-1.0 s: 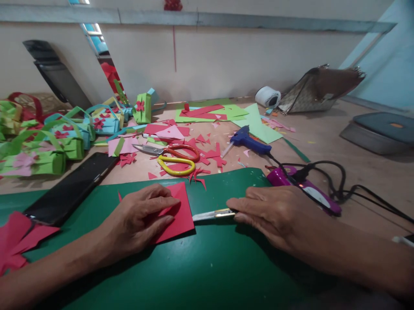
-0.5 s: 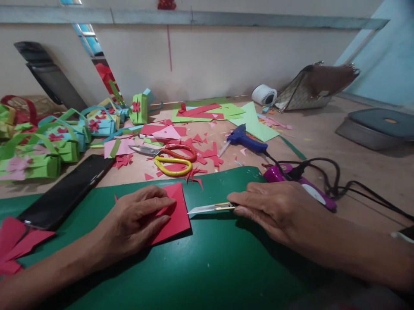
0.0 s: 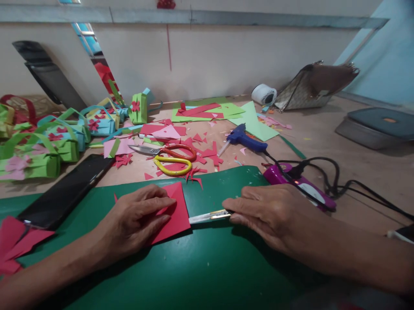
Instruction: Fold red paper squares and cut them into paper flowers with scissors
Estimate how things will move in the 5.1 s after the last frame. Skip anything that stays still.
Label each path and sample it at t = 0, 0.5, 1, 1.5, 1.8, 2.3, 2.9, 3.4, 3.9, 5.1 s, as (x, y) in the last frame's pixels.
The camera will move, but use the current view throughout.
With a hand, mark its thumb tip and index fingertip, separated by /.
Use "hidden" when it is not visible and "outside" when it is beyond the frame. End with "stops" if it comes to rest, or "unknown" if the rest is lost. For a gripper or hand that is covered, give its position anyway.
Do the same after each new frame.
red paper square: (169, 214) (171, 216) (166, 218) (165, 216) (167, 215) (167, 215) (168, 213) (160, 218) (163, 185) (176, 209)
craft knife with long gold handle: (220, 214) (213, 220) (217, 222) (209, 224) (209, 226) (196, 228) (208, 214) (239, 175) stops
left hand: (167, 213)/(178, 205) (170, 212)/(181, 215) (169, 209)/(182, 212) (169, 210)/(182, 211) (169, 209)/(182, 210) (171, 209)/(182, 210) (170, 210)/(180, 212) (165, 207)/(171, 214) (144, 173)/(160, 175) (159, 213)/(164, 204)
right hand: (231, 214)/(228, 217) (220, 219)/(217, 223) (225, 223)/(211, 226) (213, 230)/(203, 233) (202, 235)/(202, 239) (186, 240)/(196, 251) (202, 226)/(201, 228) (184, 239)/(169, 223) (181, 172)/(178, 184) (192, 205)/(184, 200)

